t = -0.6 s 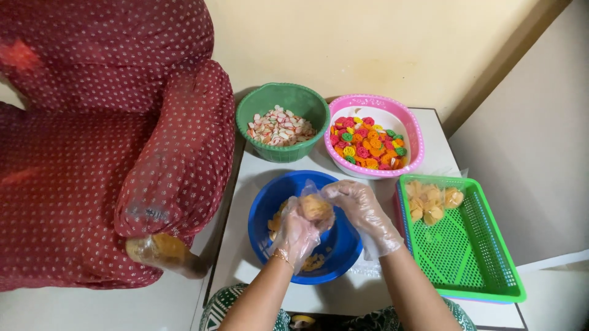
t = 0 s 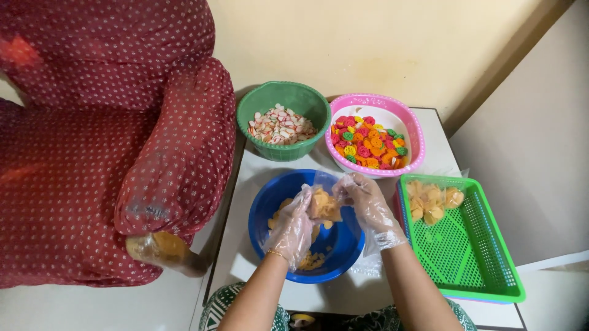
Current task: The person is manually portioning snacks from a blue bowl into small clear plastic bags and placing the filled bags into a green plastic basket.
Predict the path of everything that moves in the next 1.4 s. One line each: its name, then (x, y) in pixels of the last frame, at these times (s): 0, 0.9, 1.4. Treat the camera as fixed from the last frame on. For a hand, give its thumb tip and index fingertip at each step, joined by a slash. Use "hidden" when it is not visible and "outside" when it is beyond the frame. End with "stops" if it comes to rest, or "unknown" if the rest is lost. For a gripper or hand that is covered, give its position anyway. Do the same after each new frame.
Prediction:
right hand: (344, 180)/(337, 189) (332, 186)/(329, 187) (329, 197)/(323, 201)

